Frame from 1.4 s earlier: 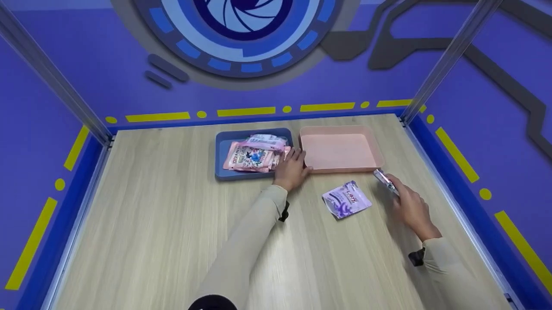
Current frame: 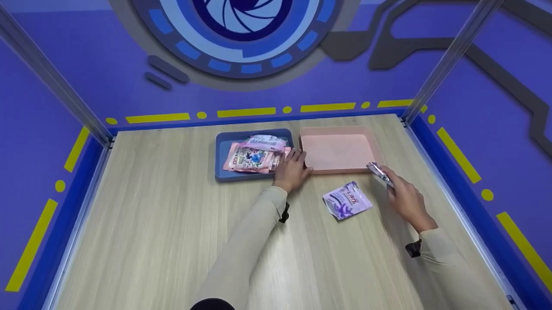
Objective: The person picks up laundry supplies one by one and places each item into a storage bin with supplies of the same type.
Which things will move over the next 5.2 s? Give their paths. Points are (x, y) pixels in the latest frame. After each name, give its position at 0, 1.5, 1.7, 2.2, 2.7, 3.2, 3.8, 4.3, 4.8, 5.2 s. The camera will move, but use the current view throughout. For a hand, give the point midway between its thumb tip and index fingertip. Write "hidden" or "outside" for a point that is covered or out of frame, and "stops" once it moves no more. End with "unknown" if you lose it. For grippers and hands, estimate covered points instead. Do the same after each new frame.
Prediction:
green laundry pouch: (379, 175) (378, 168) (378, 165) (370, 155) (364, 145) (355, 141) (347, 137) stops
right hand: (387, 180) (385, 173) (384, 170) (377, 160) (371, 150) (364, 147) (356, 143) stops

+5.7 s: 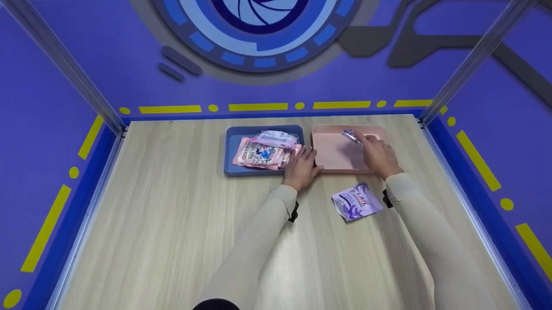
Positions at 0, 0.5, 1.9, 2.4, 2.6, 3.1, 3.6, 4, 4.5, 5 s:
green laundry pouch: (353, 137) (346, 137) (338, 147) (339, 150) stops
right hand: (362, 145) (355, 145) (342, 153) (341, 154) (343, 154) (345, 155) (346, 159) (347, 167) (346, 181) (345, 192)

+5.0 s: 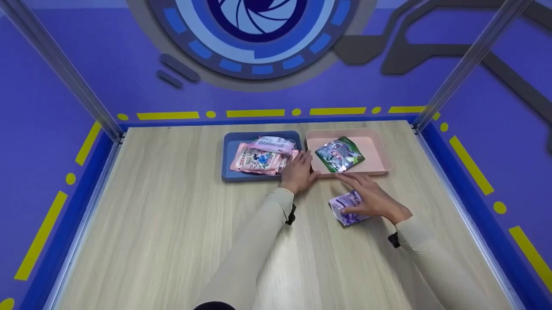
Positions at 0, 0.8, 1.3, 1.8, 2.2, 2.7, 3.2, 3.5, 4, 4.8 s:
right hand: (342, 196) (342, 212) (343, 215) (344, 215) (345, 214) (348, 214) (347, 214) (347, 214) stops

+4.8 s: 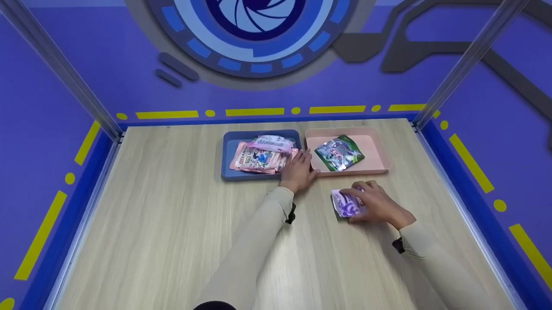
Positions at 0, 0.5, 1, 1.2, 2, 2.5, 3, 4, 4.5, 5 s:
purple laundry pouch: (349, 203) (349, 202) (349, 199) (350, 198) (352, 192) (354, 187) (355, 180) (354, 172) (356, 169) (354, 163)
right hand: (347, 208) (347, 207) (348, 205) (348, 204) (350, 198) (352, 192) (353, 186) (354, 178) (354, 174) (352, 168)

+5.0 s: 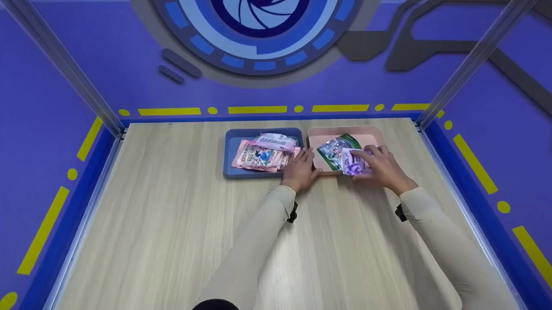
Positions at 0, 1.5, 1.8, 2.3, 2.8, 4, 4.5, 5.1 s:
purple laundry pouch: (356, 162) (352, 152) (351, 151) (348, 151) (344, 151) stops
right hand: (355, 168) (351, 157) (351, 156) (349, 156) stops

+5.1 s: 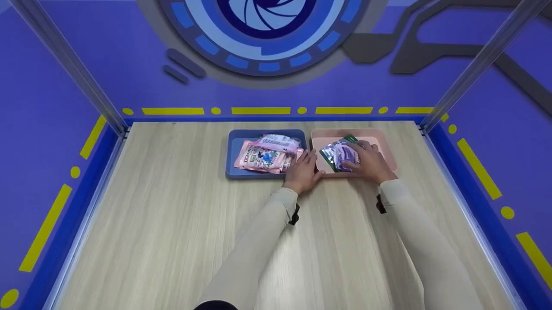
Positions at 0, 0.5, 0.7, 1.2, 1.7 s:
right hand: (348, 157) (350, 160) (351, 164) (353, 177) (359, 191)

